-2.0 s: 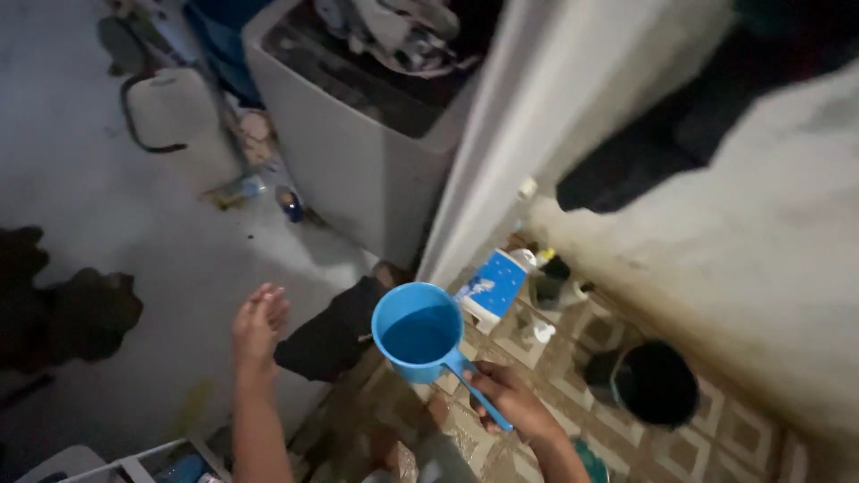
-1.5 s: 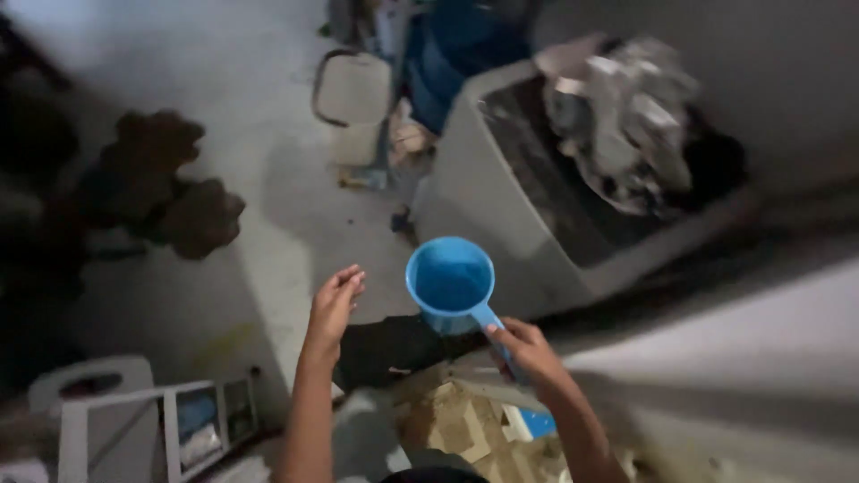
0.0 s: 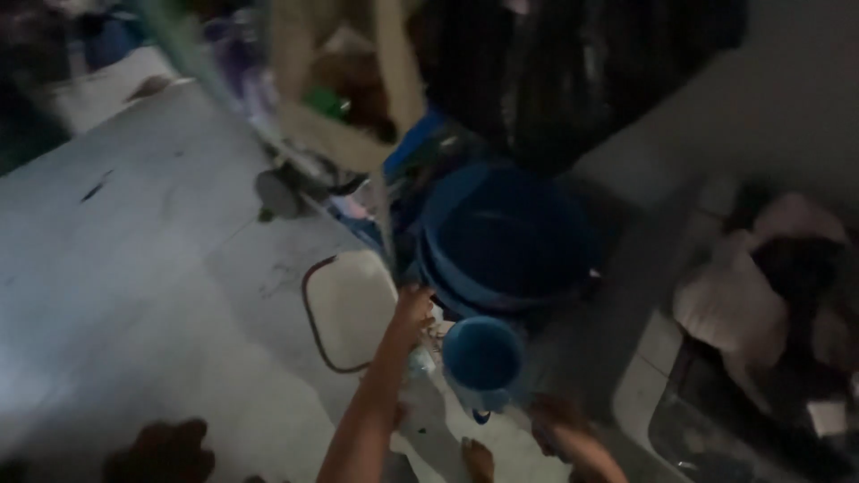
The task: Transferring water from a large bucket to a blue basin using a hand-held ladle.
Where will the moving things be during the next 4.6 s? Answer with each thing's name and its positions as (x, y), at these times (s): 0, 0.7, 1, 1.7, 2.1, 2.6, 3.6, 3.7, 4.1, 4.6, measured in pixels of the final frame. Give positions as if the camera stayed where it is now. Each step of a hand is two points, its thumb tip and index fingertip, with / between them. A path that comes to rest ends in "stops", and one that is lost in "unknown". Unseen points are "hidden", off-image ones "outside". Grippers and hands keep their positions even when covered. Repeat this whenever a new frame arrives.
light blue plastic ladle: (482, 362) (505, 404) (519, 447) outside outside outside hidden hidden hidden outside
round blue plastic basin: (510, 235) (485, 234) (455, 264) outside outside outside outside outside outside outside
left hand: (437, 287)/(424, 284) (451, 276)/(441, 272) (405, 303)/(396, 297) outside outside outside outside outside outside outside
right hand: (536, 403)/(530, 415) (512, 482)/outside outside outside outside outside unknown

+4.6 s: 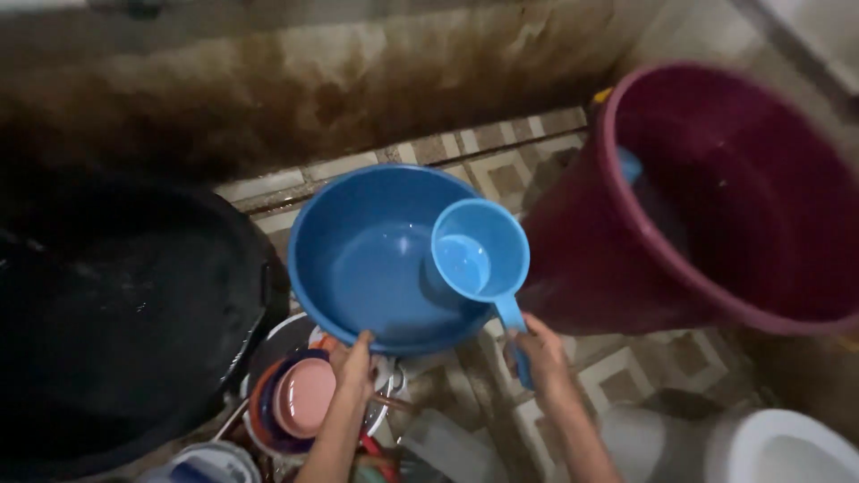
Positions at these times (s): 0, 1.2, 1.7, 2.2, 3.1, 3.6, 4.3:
light blue plastic ladle: (479, 252) (435, 242) (396, 212) (775, 129) (673, 207) (677, 144) (620, 140)
round blue plastic basin: (393, 260) (424, 266) stops
left hand: (367, 331)/(361, 326) (341, 304)/(344, 314) (320, 290)/(311, 275) (573, 240)/(589, 200) (590, 255)/(626, 213) (538, 226)/(553, 168) (534, 213)/(528, 162)
right hand: (513, 328)/(504, 321) (452, 298)/(454, 301) (432, 267)/(430, 274) (774, 201)/(761, 209) (721, 226)/(718, 250) (674, 214)/(680, 219) (621, 235)/(651, 229)

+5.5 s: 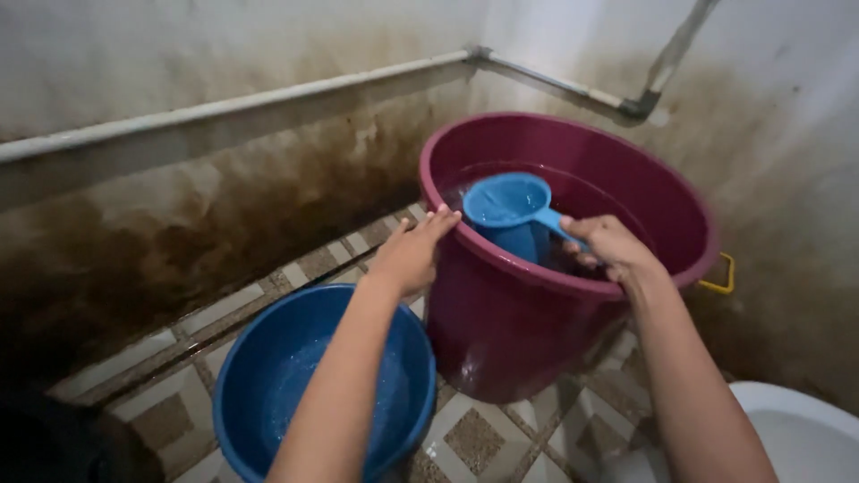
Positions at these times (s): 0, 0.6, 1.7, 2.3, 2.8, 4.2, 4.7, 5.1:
light blue plastic ladle: (509, 212) (439, 140) (567, 250) (503, 187) (451, 118) (483, 181) (440, 134) (403, 154)
left hand: (430, 255)/(458, 211) (372, 262)/(380, 220) (334, 288)/(340, 263) (327, 288)/(334, 261) (333, 291)/(337, 263) (316, 297)/(312, 260) (317, 297)/(314, 260) (318, 300)/(314, 268)
right hand: (559, 225)/(567, 247) (468, 219)/(486, 217) (569, 250)/(579, 251) (554, 205)/(555, 216) (485, 211)/(495, 204) (533, 204)/(541, 221) (467, 211)/(484, 208) (459, 237)/(475, 223)

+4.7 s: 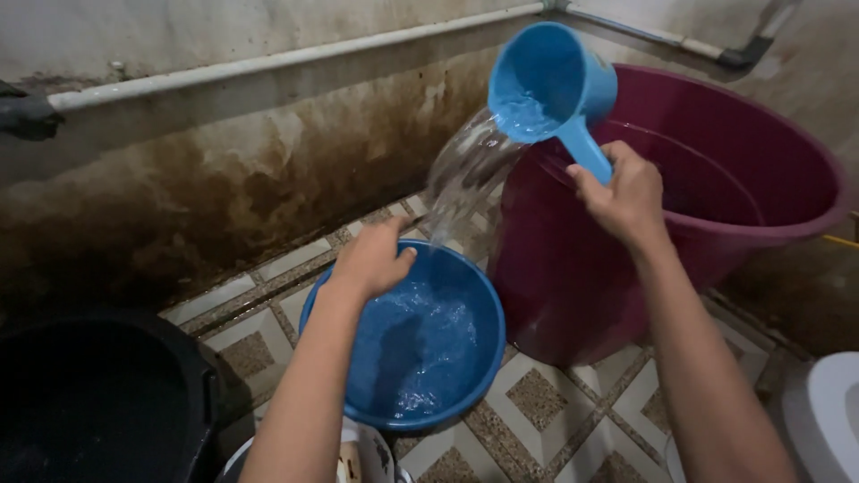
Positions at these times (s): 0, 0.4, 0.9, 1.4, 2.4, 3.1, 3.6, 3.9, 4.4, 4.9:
light blue plastic ladle: (550, 85) (505, 107) (695, 149) (613, 183) (524, 76) (631, 196) (559, 160) (564, 95) (509, 91) (641, 62)
left hand: (412, 252)/(407, 217) (410, 257)/(404, 226) (422, 250)/(419, 218) (410, 252)/(404, 220) (411, 250)/(407, 218) (406, 251)/(399, 222) (411, 241)/(403, 208) (409, 245)/(400, 213) (411, 248)/(405, 208) (415, 222)/(401, 171)
right hand: (573, 169)/(590, 166) (558, 198)/(578, 182) (655, 189)/(674, 180) (625, 200)/(622, 196) (581, 174)/(596, 159) (621, 187)/(646, 164) (593, 187)/(602, 192) (602, 157)/(613, 161) (577, 170)/(593, 146) (618, 149)/(631, 135)

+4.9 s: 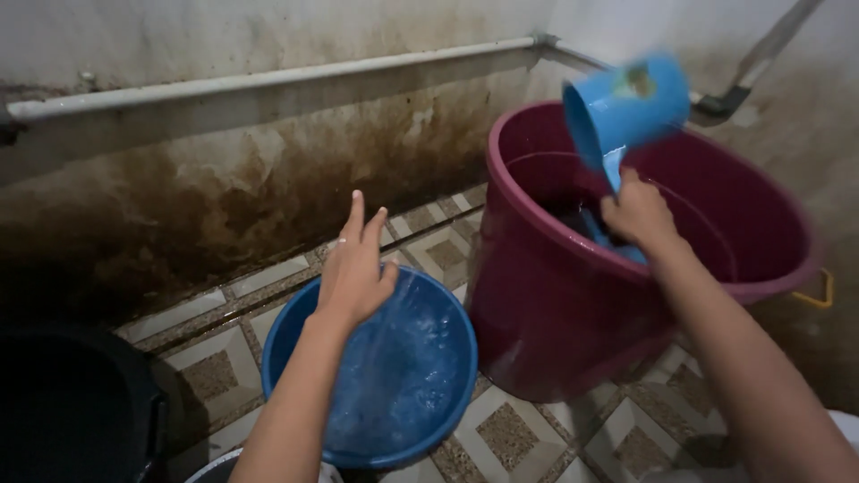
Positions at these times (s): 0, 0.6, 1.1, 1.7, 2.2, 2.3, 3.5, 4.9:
light blue plastic ladle: (625, 110) (581, 266) (538, 203) (532, 124) (491, 125) (483, 116) (537, 235) (471, 129)
left hand: (391, 260)/(380, 206) (548, 271)/(555, 228) (553, 268)/(551, 226) (396, 262)/(384, 234) (392, 260)/(361, 222) (384, 252)/(348, 214) (398, 250)/(366, 221) (401, 255)/(379, 221)
right hand: (602, 193)/(615, 179) (583, 209)/(594, 223) (552, 215)/(559, 232) (551, 195)/(549, 197) (536, 214)/(539, 195) (535, 215)/(533, 189) (542, 246)/(542, 256) (533, 216)/(543, 203)

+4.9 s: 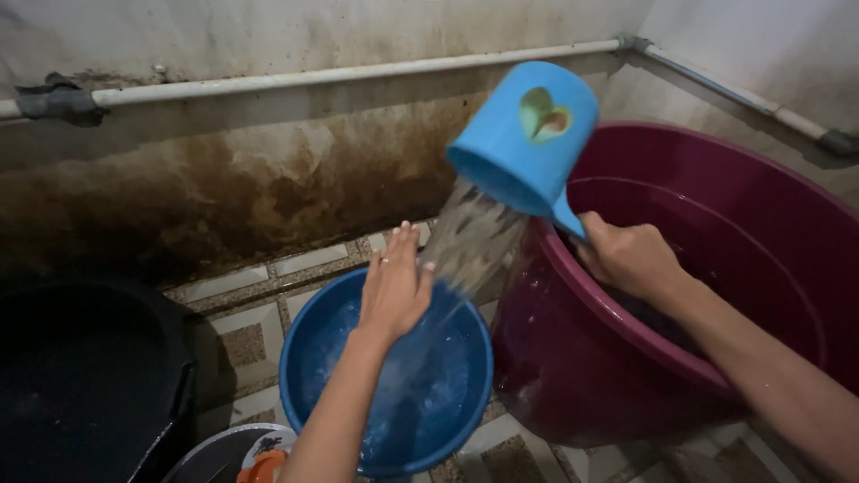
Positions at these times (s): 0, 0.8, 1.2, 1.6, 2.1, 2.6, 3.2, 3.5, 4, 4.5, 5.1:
light blue plastic ladle: (525, 140) (620, 283) (576, 252) (620, 161) (564, 127) (588, 98) (617, 279) (612, 250) (600, 176) (576, 134) (549, 109)
left hand: (428, 265)/(412, 226) (410, 261)/(396, 223) (408, 258)/(395, 221) (417, 263)/(405, 225) (417, 269)/(404, 228) (418, 268)/(406, 228) (424, 269)/(412, 228) (442, 270)/(431, 227) (452, 272)/(439, 228) (448, 275)/(434, 231) (447, 265)/(425, 212)
right hand: (579, 244)/(594, 232) (586, 306)/(581, 301) (579, 271)/(582, 277) (611, 213)/(618, 220) (586, 230)/(601, 217) (601, 217)/(612, 207) (583, 321)/(579, 297) (571, 281)/(582, 276) (597, 222)/(601, 229) (585, 230)/(600, 231) (587, 228)/(595, 214)

